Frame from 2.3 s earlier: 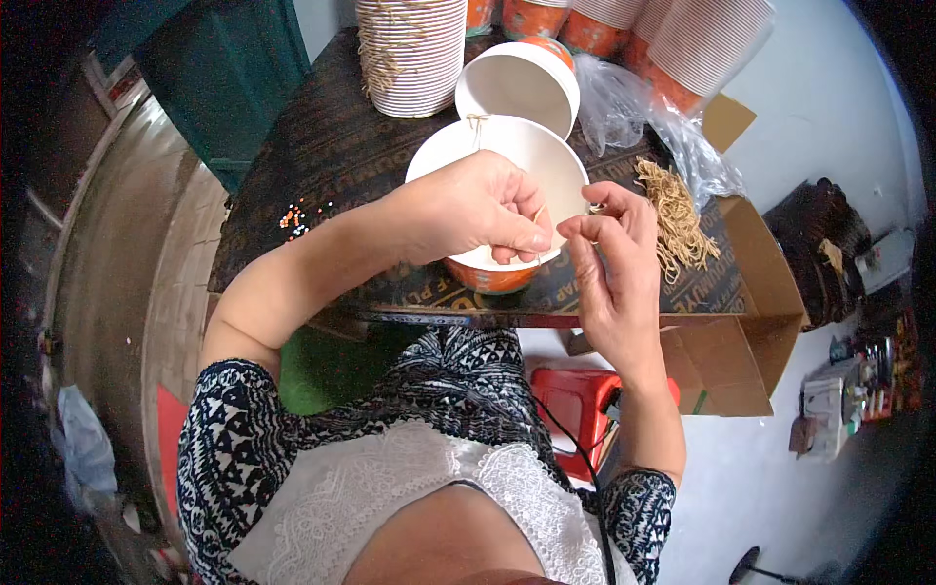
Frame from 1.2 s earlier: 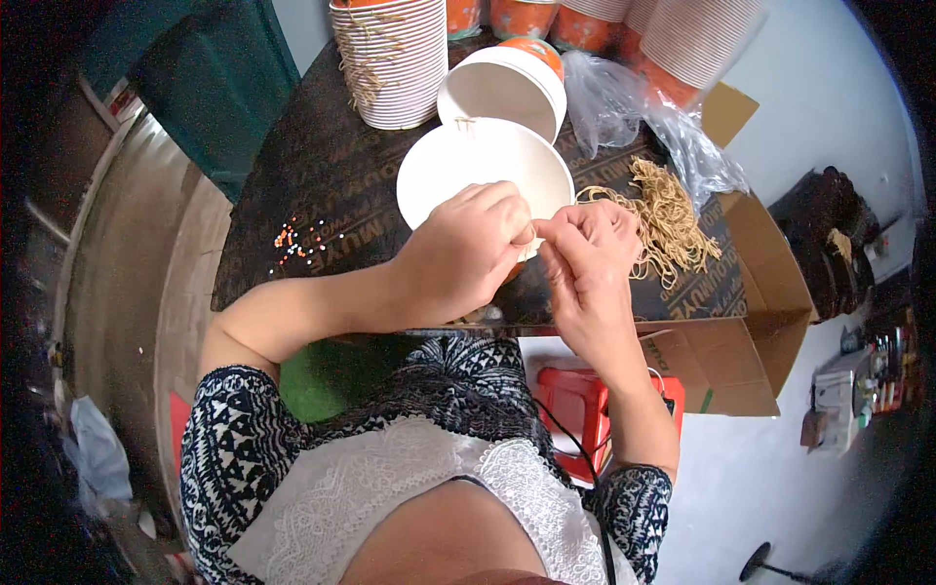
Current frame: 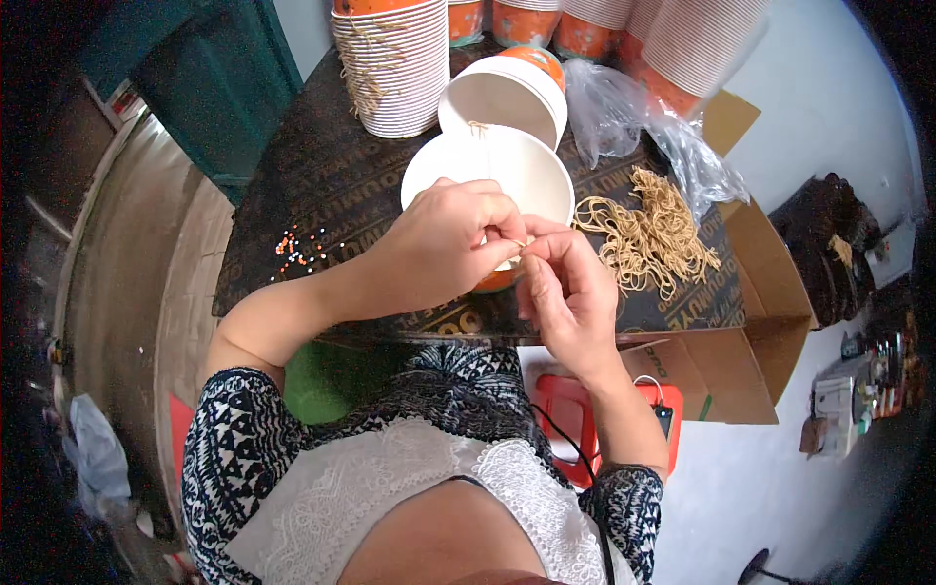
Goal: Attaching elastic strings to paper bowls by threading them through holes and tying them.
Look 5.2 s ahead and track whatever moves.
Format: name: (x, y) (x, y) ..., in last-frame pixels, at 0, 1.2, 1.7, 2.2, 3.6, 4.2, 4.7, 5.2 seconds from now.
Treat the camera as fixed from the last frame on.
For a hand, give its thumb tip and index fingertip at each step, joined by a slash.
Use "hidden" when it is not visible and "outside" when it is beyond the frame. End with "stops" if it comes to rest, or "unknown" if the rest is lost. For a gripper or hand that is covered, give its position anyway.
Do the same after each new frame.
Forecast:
orange paper bowl with white inside: (488, 197) (483, 200) (475, 200) (447, 204) outside outside stops
tan elastic string: (524, 244) (514, 263) (556, 239) (554, 233) hidden hidden hidden hidden
short stack of nested paper bowls: (516, 83) (516, 83) (516, 83) (516, 83) (516, 83) (503, 99) (499, 94) (498, 76)
left hand: (509, 247)/(506, 241) (502, 267)/(508, 259) (470, 250)/(473, 249) (374, 163)/(379, 154) outside (468, 87)/(452, 69) (463, 128)/(466, 124) (476, 119)/(491, 121)
right hand: (524, 266)/(528, 259) (527, 271)/(524, 272) (561, 272)/(564, 278) (559, 292)/(559, 256) (579, 299)/(576, 291) (586, 262)/(586, 250) (571, 157)/(584, 160) (584, 153)/(596, 151)

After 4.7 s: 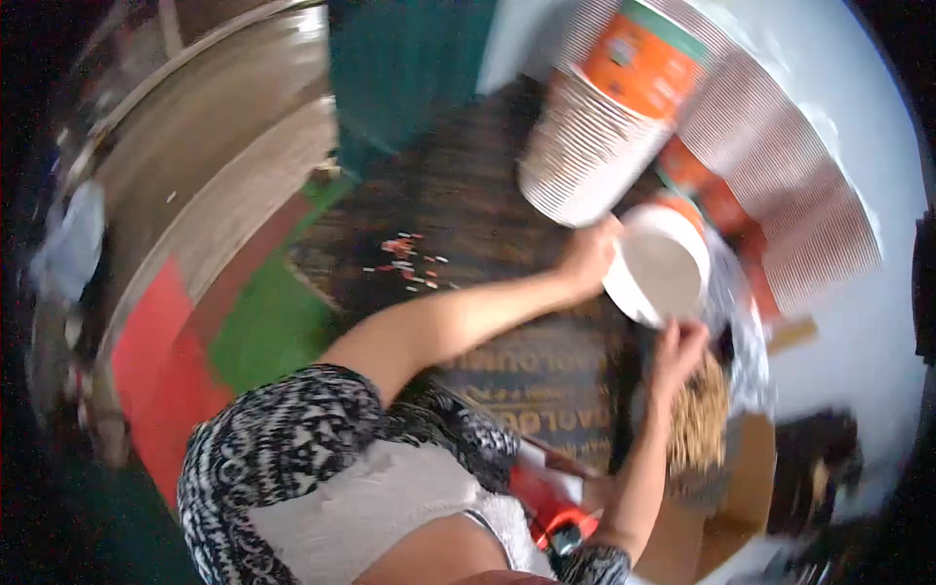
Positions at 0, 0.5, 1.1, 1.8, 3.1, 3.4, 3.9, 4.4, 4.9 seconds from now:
orange paper bowl with white inside: (657, 271) (650, 250) (656, 284) (661, 320) (592, 356) (586, 341) (599, 326) stops
tan elastic string: hidden hidden hidden hidden hidden (631, 407) (599, 418) (580, 421) (594, 427)
short stack of nested paper bowls: (665, 243) (665, 218) (677, 239) (691, 265) (671, 254) stops
left hand: (615, 242)/(618, 240) (624, 237)/(629, 243) (567, 201)/(587, 204) (560, 244)/(586, 249) (569, 307)/(590, 277) (535, 371)/(560, 366) (545, 430)/(527, 426) (575, 417)/(556, 421) (518, 432)/(513, 437)
right hand: (675, 321)/(681, 329) (684, 322)/(692, 324) (678, 341)/(679, 345) (687, 347)/(691, 346) (645, 452)/(649, 449) (640, 422)/(644, 409) (608, 424)/(612, 422) (586, 423)/(594, 418) (665, 400)/(665, 387)

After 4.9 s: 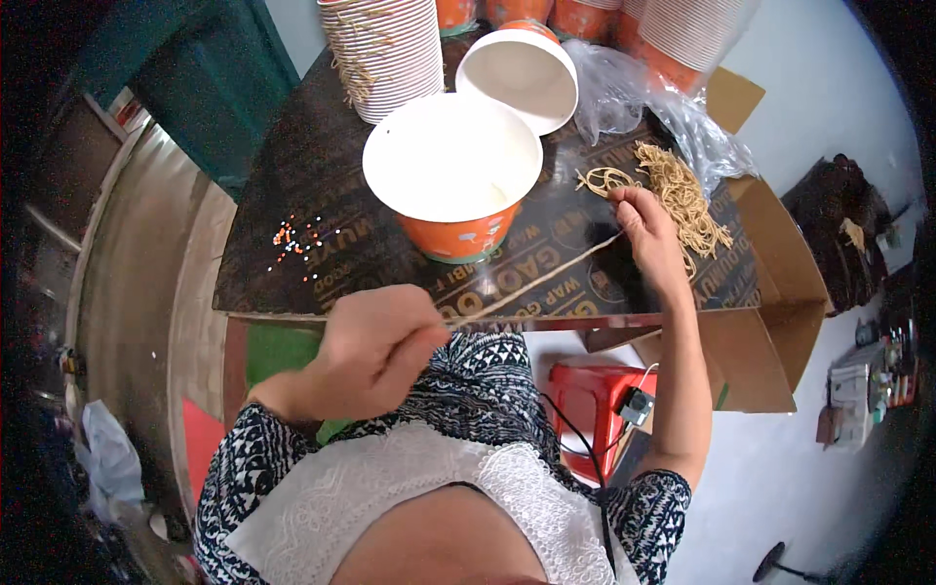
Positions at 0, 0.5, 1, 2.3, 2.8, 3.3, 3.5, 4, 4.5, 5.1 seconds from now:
orange paper bowl with white inside: (453, 175) (453, 175) (444, 172) (448, 194) (446, 193) (443, 195) (443, 195) (435, 194) (435, 189) (424, 190)
tan elastic string: (548, 276) (588, 277) (606, 263) (607, 253) (604, 259) (604, 257) (601, 258) (588, 256) (533, 206) (548, 201)
left hand: (440, 328)/(436, 335) (484, 319)/(475, 317) (490, 213)/(493, 183) (480, 222)/(489, 207) (481, 221)/(482, 223) (483, 236)/(480, 239) (479, 228)/(467, 233) (507, 235)/(500, 238) (520, 229)/(517, 220) (497, 192)/(492, 200)
right hand: (619, 207)/(612, 197) (502, 322)/(500, 320) (535, 283)/(534, 280) (519, 249)/(518, 257) (512, 253)/(512, 256) (508, 245)/(508, 248) (508, 258)/(508, 262) (502, 268)/(501, 269) (539, 209)/(545, 205) (603, 213)/(603, 170)

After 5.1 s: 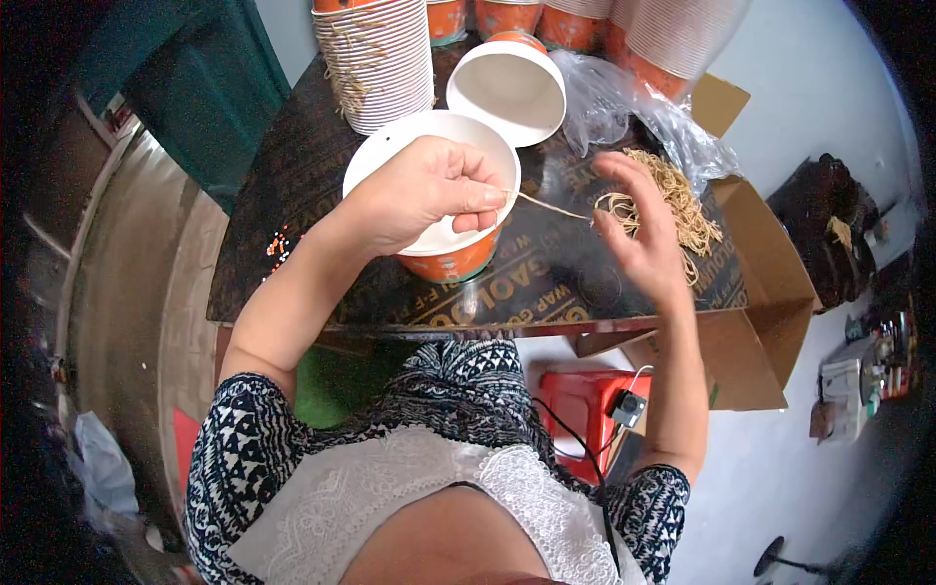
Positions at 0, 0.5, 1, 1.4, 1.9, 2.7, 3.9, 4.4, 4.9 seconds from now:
orange paper bowl with white inside: (433, 195) (446, 199) (445, 199) (444, 200) (449, 190) (460, 182) (479, 192) stops
tan elastic string: (553, 208) (527, 201) (533, 208) (517, 214) (504, 203) (530, 194) (535, 210) (523, 240) (532, 242)
left hand: (505, 198)/(499, 206) (517, 216)/(514, 219) (517, 218)/(506, 216) (513, 229)/(504, 216) (495, 207)/(495, 198) (498, 213)/(488, 206) (493, 208)/(485, 214) (491, 238)/(494, 240) (504, 234)/(504, 235)
right hand: (603, 220)/(604, 178) (529, 229)/(528, 212) (520, 234)/(526, 231) (535, 237)/(528, 216) (523, 233)/(513, 204) (520, 224)/(512, 207) (535, 243)/(545, 239) (534, 230)/(540, 227) (538, 247)/(549, 237)

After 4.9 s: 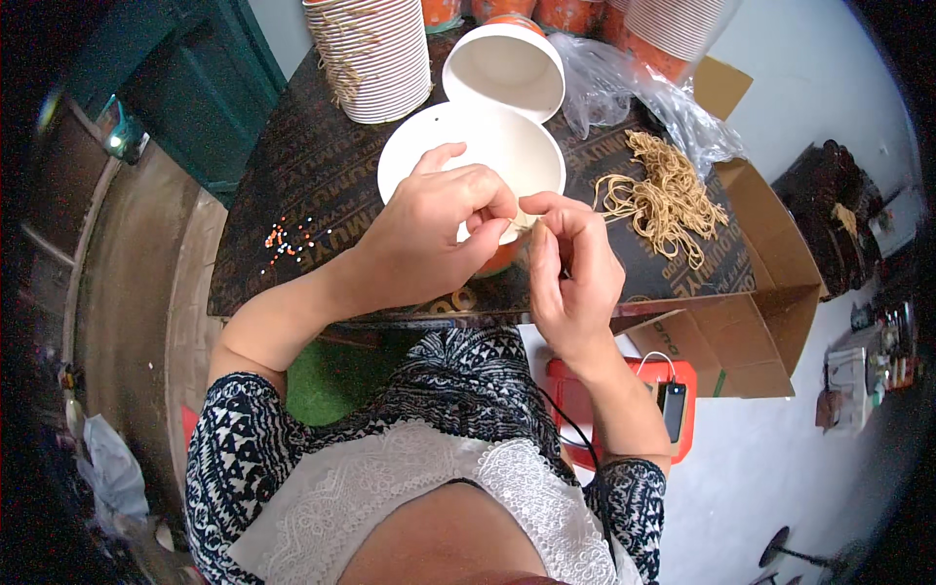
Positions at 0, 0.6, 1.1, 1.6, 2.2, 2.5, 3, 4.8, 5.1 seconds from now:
orange paper bowl with white inside: (472, 183) (488, 188) (491, 189) (486, 188) (491, 184) (494, 188) (498, 192) (504, 171) (504, 171)
tan elastic string: (526, 227) (528, 239) (527, 240) (522, 240) (526, 235) (540, 248) (554, 255) (576, 234) (578, 237)
left hand: (497, 219)/(497, 220) (506, 236)/(502, 234) (497, 228)/(507, 228) (498, 233)/(499, 224) (512, 248)/(508, 241) (494, 238)/(488, 245) (406, 205)/(438, 204) (499, 288)/(507, 269) (514, 308)/(534, 297)
right hand: (534, 232)/(544, 221) (539, 237)/(549, 228) (529, 254)/(533, 245) (530, 247)/(531, 245) (530, 247)/(528, 244) (562, 251)/(566, 249) (565, 264)/(565, 263) (599, 271)/(572, 294) (585, 282)/(557, 310)

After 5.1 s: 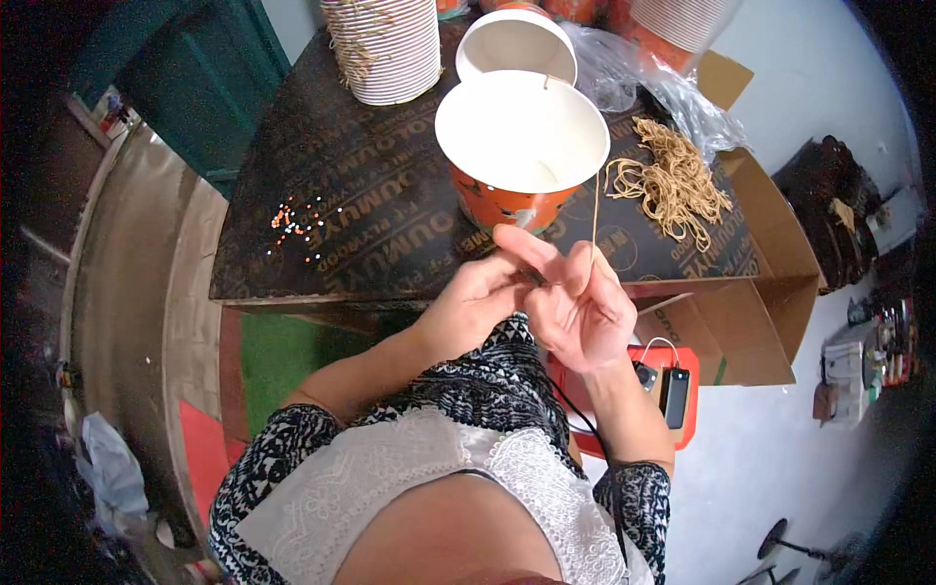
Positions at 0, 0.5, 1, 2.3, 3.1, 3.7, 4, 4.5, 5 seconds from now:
orange paper bowl with white inside: (521, 149) (521, 149) (521, 149) (488, 170) (487, 168) (480, 166) (479, 168) (481, 166) (492, 172)
tan elastic string: (595, 216) (594, 231) (568, 230) (541, 227) (518, 229) (567, 188) (580, 166) (553, 170) (525, 160)
left hand: (529, 289)/(549, 278) (516, 285)/(515, 290) (511, 291)/(504, 285) (480, 174)/(491, 172) (495, 207)/(515, 204) (504, 204)/(494, 206) (499, 198)/(487, 203) (504, 192)/(492, 202) (528, 205)/(525, 209)
right hand: (605, 260)/(578, 289) (610, 255)/(585, 254) (532, 292)/(532, 279) (520, 252)/(534, 259) (515, 244)/(521, 239) (592, 177)/(595, 169) (597, 128)/(583, 124) (571, 157)/(555, 152) (538, 146)/(533, 130)

